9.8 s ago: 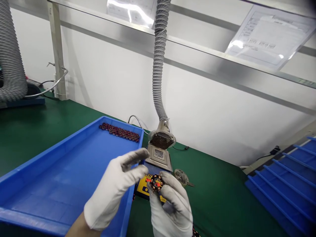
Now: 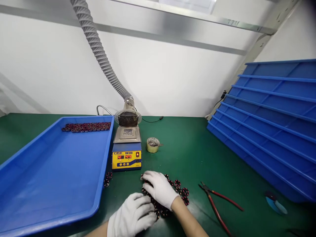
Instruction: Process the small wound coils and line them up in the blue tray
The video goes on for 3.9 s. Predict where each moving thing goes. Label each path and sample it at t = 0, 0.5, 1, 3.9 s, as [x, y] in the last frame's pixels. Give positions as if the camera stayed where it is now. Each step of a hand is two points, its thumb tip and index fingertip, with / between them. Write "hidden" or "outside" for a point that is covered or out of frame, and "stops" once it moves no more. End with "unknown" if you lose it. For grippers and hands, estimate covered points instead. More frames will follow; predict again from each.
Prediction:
pile of small wound coils: [164, 196] [151, 200] [124, 194] [120, 179]
thin metal solder skimmer: [157, 144] [157, 144] [157, 144] [140, 132]
left hand: [153, 233]/[157, 219] outside outside unknown
right hand: [145, 184]/[141, 179] [159, 174]/[158, 171] [119, 175]/[118, 174] [142, 127]/[143, 129]

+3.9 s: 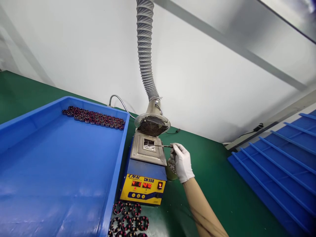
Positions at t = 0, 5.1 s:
thin metal solder skimmer: [163, 146] [185, 178]
right hand: [174, 144]/[172, 146] [156, 229]/[154, 230]

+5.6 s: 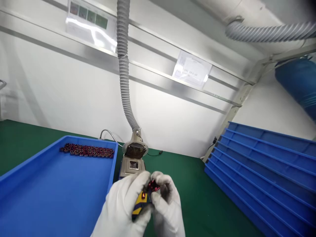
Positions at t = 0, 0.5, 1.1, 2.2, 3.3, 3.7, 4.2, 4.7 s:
small red wound coil with metal rim: [154, 187] [149, 195] [145, 185] hidden [136, 193] [139, 192] [139, 191] [135, 190]
left hand: [144, 203]/[148, 178] [146, 199]/[150, 186] [140, 193]/[143, 179] [135, 185]/[136, 185] [132, 189]/[134, 185] [134, 193]/[137, 190] [132, 190]/[136, 189] [133, 177]/[134, 175]
right hand: [154, 194]/[158, 184] [159, 183]/[155, 192] [145, 184]/[145, 176] [138, 187]/[136, 179] [141, 191]/[139, 182] [143, 192]/[140, 183] [142, 189]/[140, 181] [133, 200]/[139, 191]

